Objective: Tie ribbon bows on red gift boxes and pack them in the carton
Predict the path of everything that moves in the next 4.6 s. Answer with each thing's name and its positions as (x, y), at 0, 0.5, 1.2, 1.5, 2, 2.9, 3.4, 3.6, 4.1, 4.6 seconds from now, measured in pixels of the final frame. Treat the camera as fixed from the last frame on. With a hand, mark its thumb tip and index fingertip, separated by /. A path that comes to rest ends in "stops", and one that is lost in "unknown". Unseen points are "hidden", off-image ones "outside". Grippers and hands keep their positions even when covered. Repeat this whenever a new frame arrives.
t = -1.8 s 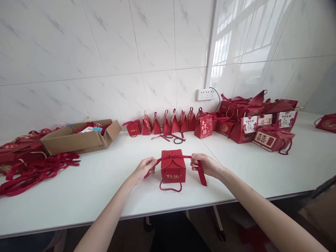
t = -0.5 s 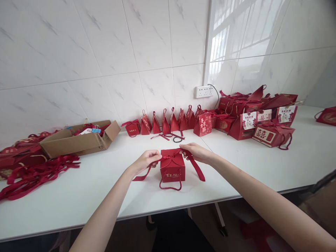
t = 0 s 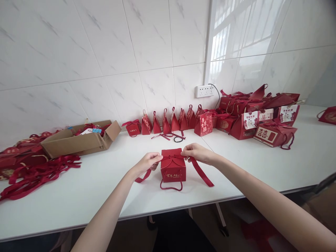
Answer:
red gift box with ribbon: (173, 166) (173, 166) (177, 172) (177, 172) (177, 173) (178, 173) stops
left hand: (165, 157)/(155, 162) (163, 159)/(155, 166) (167, 162)/(161, 170) (164, 165)/(162, 168) (170, 150)/(171, 156) (174, 155)/(170, 163) (174, 154)/(174, 157) (176, 154)/(175, 157) (174, 155)/(177, 162) (173, 156)/(177, 161)
right hand: (178, 154)/(185, 156) (181, 160)/(189, 160) (171, 156)/(172, 161) (172, 156)/(169, 160) (174, 158)/(171, 160) (177, 155)/(180, 154) (177, 153)/(179, 154) (178, 153)/(178, 155) (178, 153)/(178, 154) (180, 160)/(179, 161)

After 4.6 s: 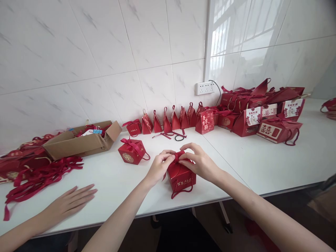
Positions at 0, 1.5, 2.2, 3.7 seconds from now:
left hand: (174, 155)/(178, 161) (168, 165)/(168, 170) (168, 166)/(166, 172) (166, 163)/(165, 169)
right hand: (182, 160)/(180, 161) (191, 150)/(201, 162) (186, 166)/(193, 170) (169, 157)/(173, 158)

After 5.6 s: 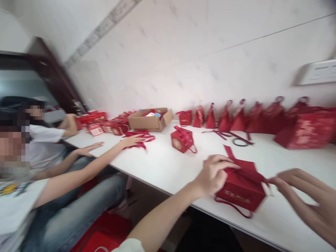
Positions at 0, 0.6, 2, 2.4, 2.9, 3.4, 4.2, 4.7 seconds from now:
red gift box with ribbon: (243, 185) (238, 182) (235, 182) (227, 180) (222, 175) (226, 178) (236, 203) (238, 216)
left hand: (226, 169)/(241, 171) (222, 161)/(222, 158) (209, 149)/(212, 157) (211, 177)/(203, 163) (206, 155)/(205, 156) (209, 186)/(200, 198) (215, 178)/(209, 189) (209, 191)/(211, 206)
right hand: (273, 183)/(267, 185) (253, 171)/(273, 188) (242, 207)/(239, 206) (273, 183)/(266, 169) (235, 202)/(259, 170) (229, 198)/(247, 162) (321, 213)/(273, 203) (271, 209)/(272, 226)

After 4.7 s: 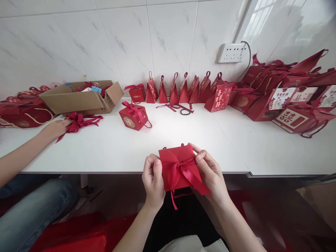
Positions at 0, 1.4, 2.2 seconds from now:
red gift box with ribbon: (178, 168) outside hidden
left hand: (158, 159)/(160, 170) (286, 122)/(266, 130) outside

